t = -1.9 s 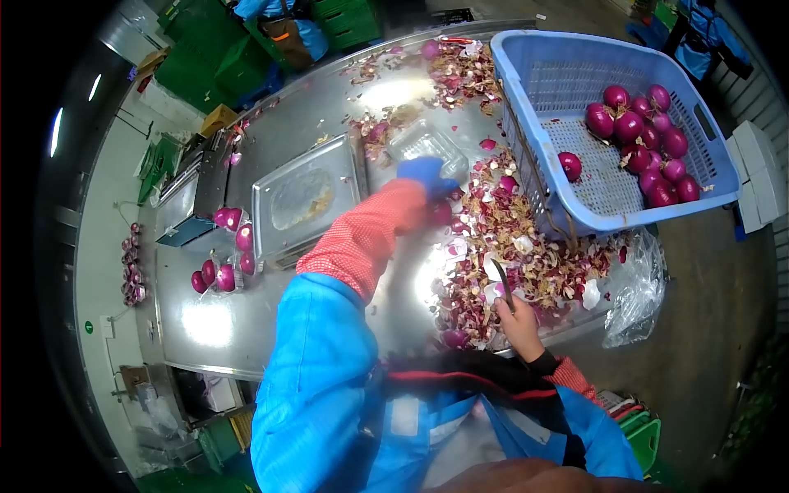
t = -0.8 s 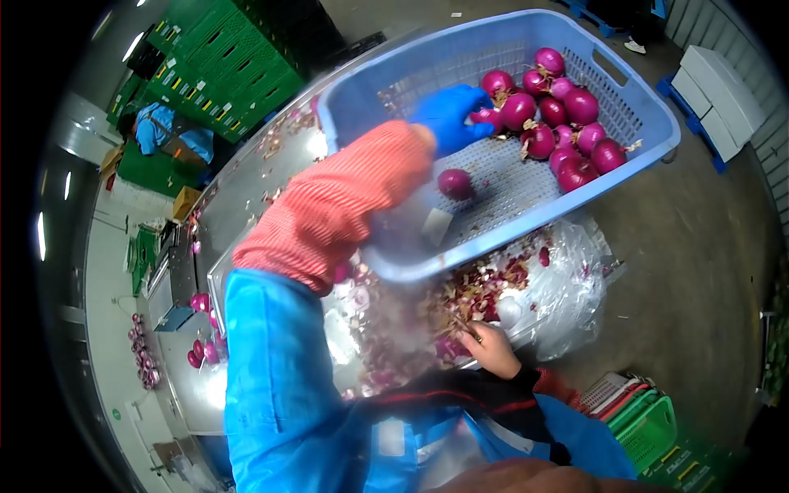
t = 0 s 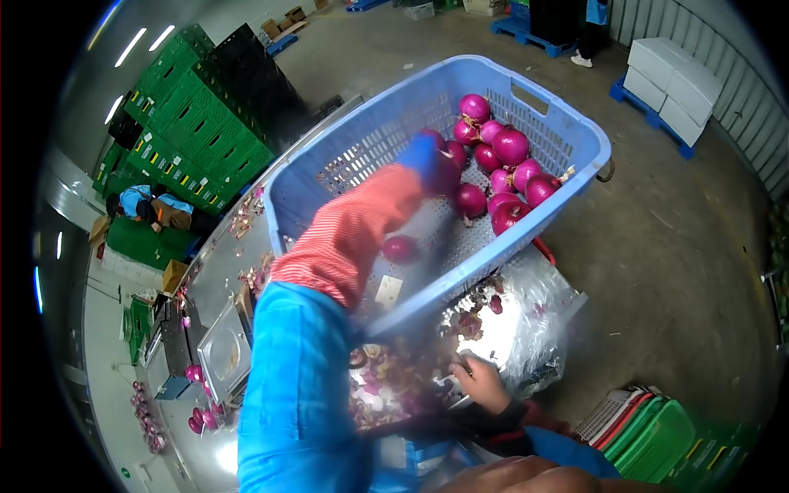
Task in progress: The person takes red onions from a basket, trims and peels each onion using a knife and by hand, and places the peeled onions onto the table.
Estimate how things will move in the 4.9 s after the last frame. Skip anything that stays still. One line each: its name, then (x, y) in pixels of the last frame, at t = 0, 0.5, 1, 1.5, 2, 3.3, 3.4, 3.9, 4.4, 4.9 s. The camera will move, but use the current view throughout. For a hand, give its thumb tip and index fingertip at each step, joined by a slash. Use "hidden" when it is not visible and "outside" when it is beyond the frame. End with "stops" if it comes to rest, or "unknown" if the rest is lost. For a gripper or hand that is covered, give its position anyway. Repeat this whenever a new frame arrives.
small paring knife: (464, 365) (447, 371) (390, 413) (369, 423) (359, 432) (351, 429) (348, 425) (366, 402) (381, 410) (360, 423)
red onion: (441, 175) (334, 329) (370, 436) (339, 421) (343, 433) (331, 434) (333, 436) (335, 424) (315, 419) (235, 355)
left hand: (448, 160)/(441, 154) (248, 283)/(274, 281) (332, 446)/(310, 406) (311, 422)/(338, 401) (316, 425)/(343, 412) (318, 445)/(335, 414) (322, 446)/(338, 416) (316, 435)/(328, 399) (324, 439)/(296, 396) (246, 371)/(225, 344)
right hand: (452, 368)/(455, 364) (440, 379)/(411, 365) (394, 409)/(365, 404) (372, 430)/(371, 419) (378, 428)/(366, 420) (371, 429)/(360, 422) (372, 424)/(357, 415) (362, 423)/(367, 405) (383, 419)/(380, 405) (362, 435)/(361, 427)

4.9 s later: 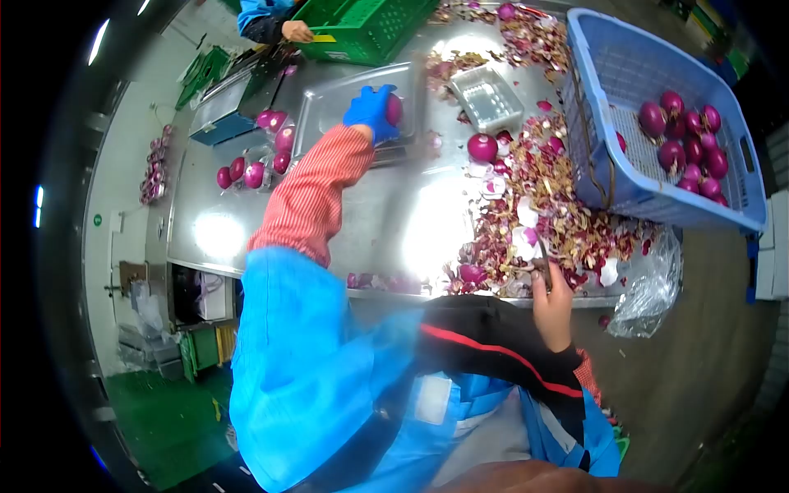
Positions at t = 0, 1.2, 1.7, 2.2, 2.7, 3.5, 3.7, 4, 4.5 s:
small paring knife: (544, 261) (491, 253) (490, 251) (483, 253) (495, 256) (577, 257) (616, 260) (635, 266) (645, 267)
red onion: (388, 110) (350, 123) (358, 113) (361, 115) (392, 132) (432, 229) stops
left hand: (399, 131)/(394, 89) (401, 167)/(377, 133) (394, 107)/(361, 79) (392, 113)/(356, 85) (402, 147)/(385, 115) (648, 124)/(669, 101) (686, 156)/(705, 146) (665, 169)/(682, 163) (685, 170)/(684, 151)
right hand: (537, 275)/(537, 266) (487, 272)/(484, 267) (483, 268)/(482, 266) (476, 269)/(477, 265) (490, 272)/(489, 267) (572, 262)/(574, 255) (611, 263)/(614, 255) (631, 266)/(631, 259) (644, 264)/(644, 260)

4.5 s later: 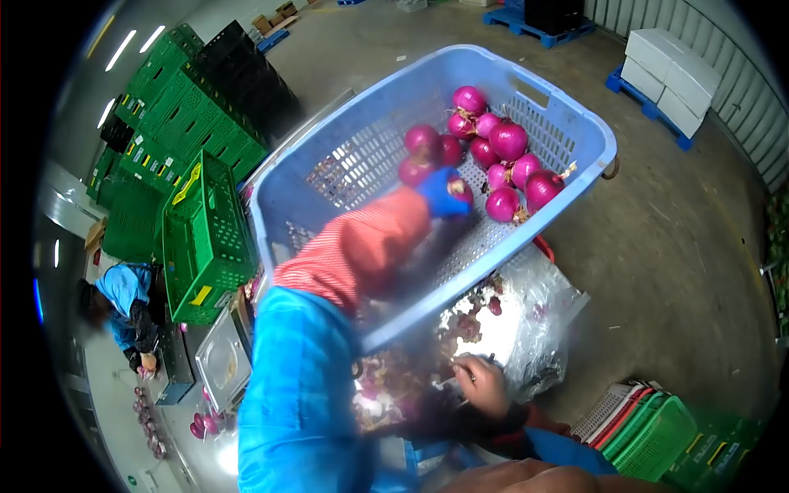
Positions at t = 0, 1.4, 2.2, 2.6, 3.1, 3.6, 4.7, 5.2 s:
small paring knife: (462, 369) (405, 401) (348, 436) (361, 428) (359, 442) (350, 407) (294, 396) (283, 421)
clear plastic tray: (315, 410) (315, 410) (315, 410) (315, 410) (315, 410) (315, 410) (310, 425) (240, 432)
red onion: (311, 424) (311, 424) (311, 424) (311, 424) (311, 424) (311, 424) (303, 410) (231, 424)
red onion: (455, 197) (318, 443) (332, 433) (332, 443) (337, 427) (335, 429) (310, 438) (246, 437)
left hand: (467, 202)/(459, 176) (275, 428)/(323, 416) (324, 448)/(328, 412) (332, 460)/(327, 416) (353, 447)/(329, 406) (332, 447)/(312, 410) (297, 438)/(299, 439) (243, 446)/(246, 443)
right hand: (457, 369)/(457, 363) (408, 409)/(400, 398) (367, 438)/(358, 430) (379, 429)/(367, 420) (343, 450)/(345, 437) (343, 426)/(347, 407) (305, 407)/(303, 398) (289, 432)/(291, 420)

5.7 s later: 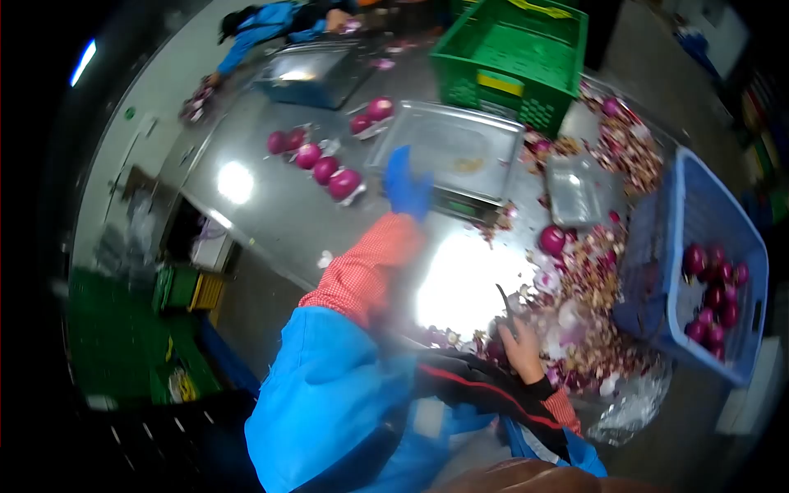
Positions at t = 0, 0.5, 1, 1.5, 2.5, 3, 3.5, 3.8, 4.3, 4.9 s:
small paring knife: (508, 312) (564, 338) (565, 342) (568, 351) (621, 379) (646, 397) (651, 387) (618, 376) (613, 390) (581, 408)
clear plastic tray: (576, 190) (576, 190) (583, 199) (518, 284) hidden hidden hidden (498, 282) stops
red onion: (715, 253) (715, 253) (715, 253) (715, 253) (711, 252) (743, 287) (658, 362) (619, 380) (614, 365) (605, 347)
left hand: (426, 170)/(407, 147) (573, 233)/(570, 220) (592, 231)/(574, 225) (540, 293)/(549, 275) (707, 270)/(716, 247) (753, 295)/(740, 285) (662, 385)/(676, 337) (616, 406)/(640, 354) (606, 397)/(632, 339) (601, 370)/(619, 325)
right hand: (502, 328)/(503, 321) (556, 352)/(555, 348) (557, 358)/(559, 351) (563, 357)/(564, 353) (623, 378)/(619, 372) (647, 394)/(645, 389) (645, 400)/(663, 386) (618, 390)/(638, 375) (606, 391)/(625, 379) (572, 409)/(576, 401)

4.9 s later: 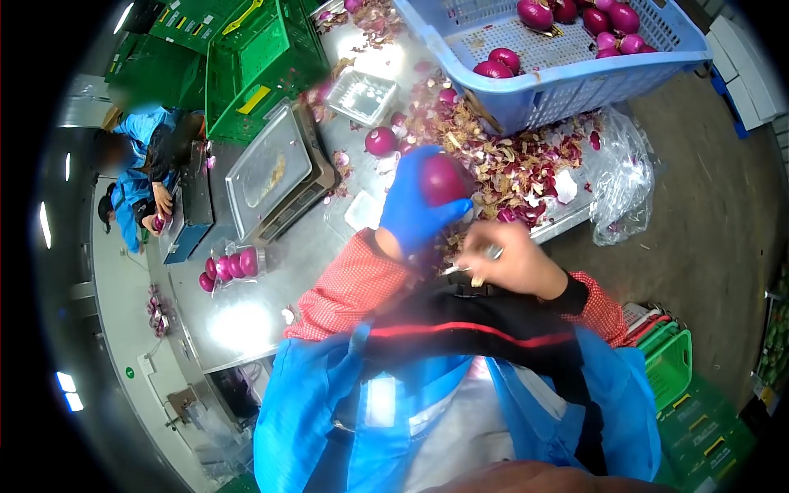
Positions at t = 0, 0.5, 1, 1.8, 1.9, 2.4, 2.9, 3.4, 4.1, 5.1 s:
small paring knife: (483, 255) (500, 200) (476, 210) (475, 211) (474, 213) (501, 203) (548, 185) (566, 179) (629, 138) (511, 184)
red onion: (444, 181) (461, 198) (459, 225) (440, 223) (409, 215) (350, 210) stops
pinkish red onion: (608, 54) (608, 54) (608, 54) (608, 54) (608, 54) (608, 54) (608, 54) (610, 70) (604, 36) (476, 186)
left hand: (464, 203)/(438, 149) (470, 224)/(451, 161) (460, 251)/(464, 188) (454, 251)/(441, 195) (425, 239)/(401, 188) (352, 162)/(336, 135) (570, 16)/(570, 5) (614, 75)/(620, 66) (626, 37)/(605, 20) (491, 218)/(480, 150)
right hand: (467, 266)/(469, 254) (497, 197)/(484, 211) (504, 213)/(500, 199) (457, 231)/(461, 215) (456, 236)/(454, 229) (493, 213)/(496, 203) (540, 190)/(546, 187) (555, 178)/(558, 175) (619, 140)/(613, 136) (528, 197)/(527, 177)

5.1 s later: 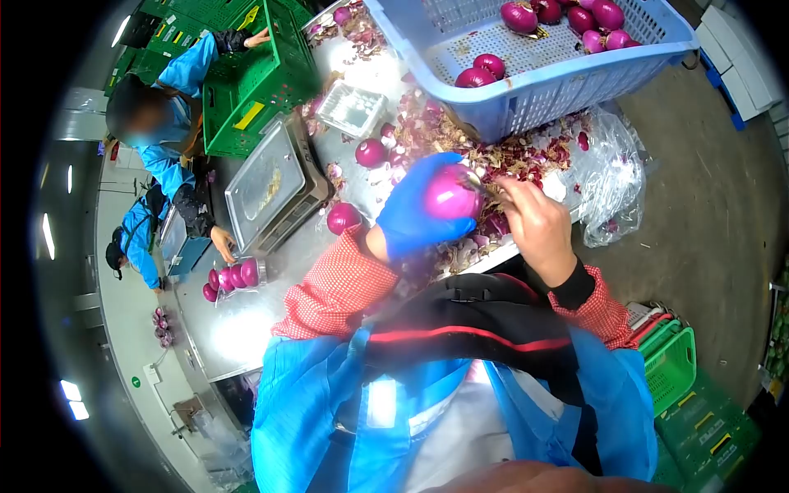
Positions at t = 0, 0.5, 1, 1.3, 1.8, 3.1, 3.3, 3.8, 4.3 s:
small paring knife: (488, 191) (513, 175) (509, 190) (479, 188) (469, 206) (444, 215) (420, 221) (360, 223) (355, 262)
clear plastic tray: (350, 229) (350, 229) (350, 229) (350, 229) (350, 229) (350, 229) (350, 229) (362, 227) (281, 285)
red onion: (344, 219) (344, 219) (344, 219) (344, 219) (344, 219) (344, 219) (344, 219) (352, 212) (270, 275)
pinkish red onion: (452, 195) (441, 191) (471, 203) (440, 202) (440, 207) (358, 240) (340, 252) (352, 249) (279, 297)
left hand: (468, 225)/(456, 159) (458, 221)/(439, 158) (460, 243)/(460, 177) (445, 220)/(439, 177) (464, 229)/(441, 179) (386, 249)/(358, 212) (347, 254)/(325, 240) (358, 256)/(352, 250) (284, 307)/(285, 302)
right hand: (506, 203)/(503, 183) (530, 192)/(527, 179) (509, 187)/(485, 190) (482, 213)/(480, 216) (497, 217)/(491, 191) (444, 235)/(447, 232) (420, 238)/(424, 230) (367, 238)/(372, 224) (363, 272)/(365, 265)

